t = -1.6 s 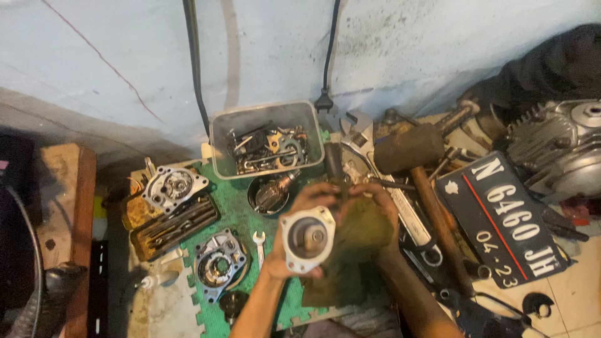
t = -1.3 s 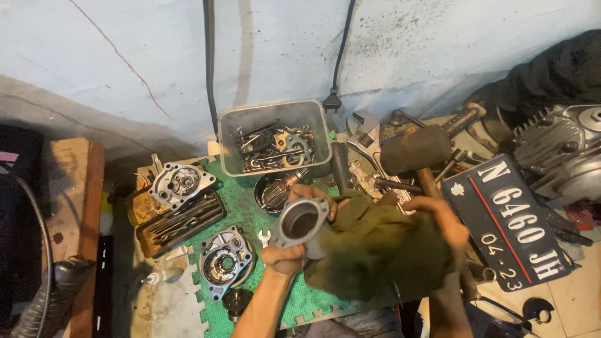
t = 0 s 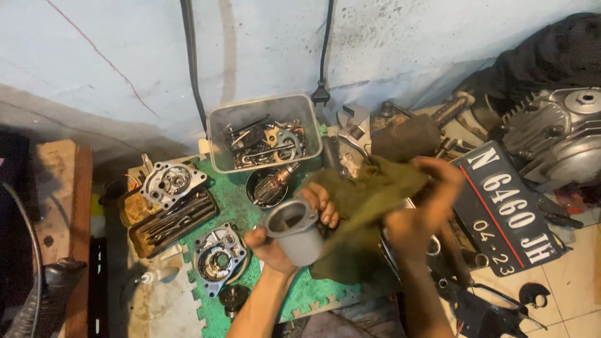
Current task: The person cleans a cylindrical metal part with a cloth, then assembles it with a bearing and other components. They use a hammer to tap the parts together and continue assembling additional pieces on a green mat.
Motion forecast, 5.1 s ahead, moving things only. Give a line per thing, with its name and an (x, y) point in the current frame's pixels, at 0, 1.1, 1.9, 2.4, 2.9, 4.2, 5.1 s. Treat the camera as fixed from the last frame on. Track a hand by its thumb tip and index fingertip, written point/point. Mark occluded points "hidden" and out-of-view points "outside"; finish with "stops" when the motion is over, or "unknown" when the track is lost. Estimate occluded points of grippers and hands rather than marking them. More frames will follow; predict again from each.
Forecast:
gray cylindrical metal motor housing: (296, 232) (323, 259) (319, 238) (327, 229) (321, 228) (333, 239) (322, 247)
olive green cloth: (366, 214) (339, 219) (371, 214) (382, 238) (351, 220) (349, 225) (340, 221)
left hand: (260, 233)/(315, 212) (340, 278)/(337, 225) (328, 257)/(319, 211) (346, 237)/(329, 199) (334, 223)/(335, 210) (340, 232)/(341, 215) (335, 248)/(333, 219)
right hand: (389, 188)/(419, 163) (347, 231)/(349, 229) (400, 208)/(406, 213) (396, 266)/(411, 236) (342, 295)/(351, 259) (336, 294)/(338, 266) (333, 295)/(336, 264)

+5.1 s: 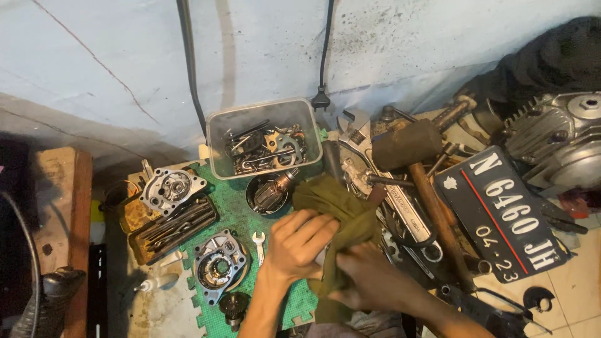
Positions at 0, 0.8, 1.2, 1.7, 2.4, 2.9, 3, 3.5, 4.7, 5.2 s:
gray cylindrical metal motor housing: (321, 252) (327, 246) (310, 249) (317, 253) (318, 266) (328, 281) (331, 301) (328, 290) (307, 248) (276, 254)
olive green cloth: (340, 225) (357, 231) (361, 240) (348, 236) (340, 241) (360, 229) (333, 230) (323, 231) (404, 223) (410, 211)
left hand: (334, 252)/(332, 223) (329, 258)/(331, 222) (313, 277)/(323, 241) (326, 284)/(340, 247) (327, 301)/(355, 237) (333, 283)/(337, 264) (332, 284)/(339, 259) (329, 293)/(345, 245) (321, 256)/(316, 225) (311, 265)/(293, 220)
right hand: (334, 299)/(336, 268) (388, 273)/(398, 262) (388, 284)/(395, 243) (357, 262)/(345, 231) (353, 278)/(347, 225) (377, 261)/(370, 242) (344, 271)/(331, 242) (321, 268)/(311, 246) (442, 226)/(455, 226) (349, 245)/(345, 218)

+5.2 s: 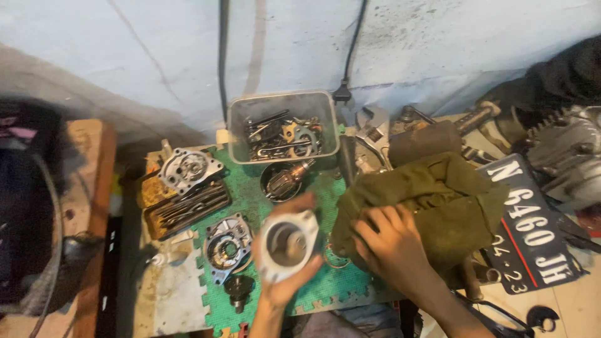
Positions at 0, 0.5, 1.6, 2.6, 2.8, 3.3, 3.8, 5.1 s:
gray cylindrical metal motor housing: (287, 244) (312, 286) (309, 230) (308, 226) (308, 226) (308, 226) (308, 226) (304, 233)
olive green cloth: (423, 214) (550, 124) (489, 145) stops
motor armature with copper commutator: (286, 179) (286, 179) (286, 179) (282, 177) (286, 176) (265, 176) (303, 221) (308, 222)
left hand: (321, 258)/(306, 212) (337, 302)/(323, 265) (321, 244)/(293, 211) (276, 198)/(266, 177) (285, 194)/(273, 164) (268, 193)/(255, 165) (307, 242)/(287, 206) (310, 235)/(297, 210)
right hand: (357, 243)/(356, 216) (526, 194)/(533, 182) (320, 249)/(321, 206) (355, 248)/(358, 240) (355, 249)/(359, 240) (355, 251)/(358, 244) (357, 242)/(359, 237) (312, 230)/(304, 206)

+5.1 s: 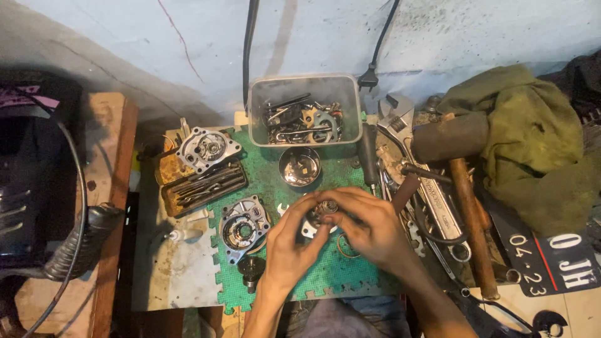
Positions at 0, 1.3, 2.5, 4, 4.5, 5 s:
gray cylindrical metal motor housing: (319, 222) (325, 219) (347, 220) (346, 255) (347, 248) (349, 268)
motor armature with copper commutator: (325, 210) (332, 213) (324, 213) (342, 254) (309, 234) (348, 264)
left hand: (326, 224)/(314, 198) (336, 226)/(317, 201) (319, 217)/(316, 200) (311, 278)/(309, 205) (317, 276)/(331, 211) (292, 262)/(288, 212)
right hand: (329, 218)/(322, 193) (333, 223)/(331, 202) (357, 240)/(351, 205) (358, 271)/(346, 229) (344, 278)/(364, 229) (354, 298)/(352, 247)

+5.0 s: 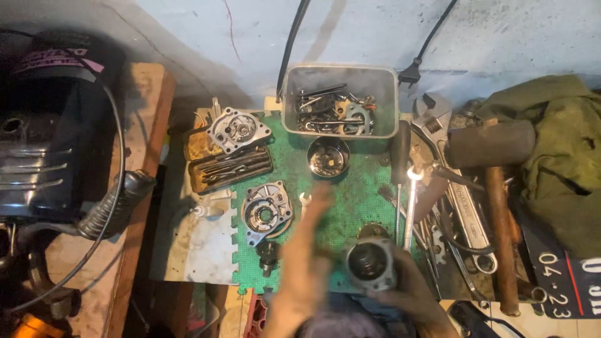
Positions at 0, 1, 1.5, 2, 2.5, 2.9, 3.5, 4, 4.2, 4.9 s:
gray cylindrical metal motor housing: (370, 265) (381, 254) (382, 258) (381, 256) (386, 256) (378, 254) (377, 255) (382, 255) (384, 252) (376, 258)
motor armature with copper commutator: (368, 261) (379, 249) (379, 253) (379, 252) (383, 250) (374, 248) (373, 249) (378, 248) (382, 244) (358, 248)
aluminum gear cover with center hole: (266, 212) (264, 208) (270, 224) (268, 222) (271, 208) (274, 204) stops
aluminum end plate with bearing: (239, 130) (239, 130) (239, 130) (239, 130) (239, 130) (239, 130) (237, 121) (281, 236) (306, 236) (322, 223)
left hand: (321, 250)/(323, 199) (280, 223)/(239, 184) (270, 254)/(251, 191) (294, 233)/(252, 180) (285, 223)/(252, 181) (267, 177)/(225, 130) (240, 147)/(212, 94) (278, 250)/(276, 202) (276, 226)/(299, 210) (300, 226)/(314, 203)
right hand: (374, 295)/(375, 244) (378, 287)/(381, 234) (378, 290)/(375, 236) (382, 290)/(382, 239) (381, 284)/(388, 236) (372, 284)/(372, 234) (371, 286)/(376, 240) (377, 283)/(379, 236) (380, 279)/(383, 232) (366, 279)/(372, 229)

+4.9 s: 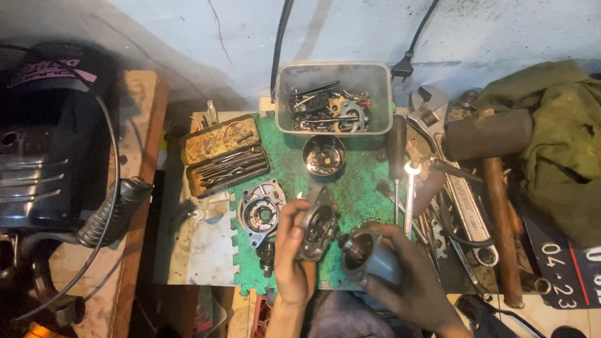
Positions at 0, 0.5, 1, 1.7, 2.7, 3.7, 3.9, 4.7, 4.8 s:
gray cylindrical metal motor housing: (373, 259) (371, 263) (378, 258) (389, 243) (370, 274) (372, 193) (374, 189) (372, 198) (370, 197)
motor armature with copper commutator: (355, 249) (347, 249) (362, 247) (386, 239) (341, 257) (374, 190) (381, 184) (392, 197) (391, 195)
aluminum end plate with bearing: (317, 225) (320, 234) (307, 220) (305, 234) (304, 231) (307, 220) (246, 244) (272, 240) (273, 239)
left hand: (294, 228)/(309, 204) (303, 240)/(318, 220) (320, 228)/(295, 203) (269, 221)/(303, 206) (282, 234)/(301, 211) (280, 219)/(299, 202) (218, 242)/(246, 214) (241, 238)/(266, 219) (243, 238)/(267, 218)
right hand: (364, 281)/(369, 229) (357, 283)/(365, 237) (373, 283)/(381, 237) (380, 274)/(403, 220) (352, 291)/(370, 243) (354, 216)/(386, 168) (359, 211)/(392, 165) (381, 222)/(401, 187) (381, 221)/(403, 185)

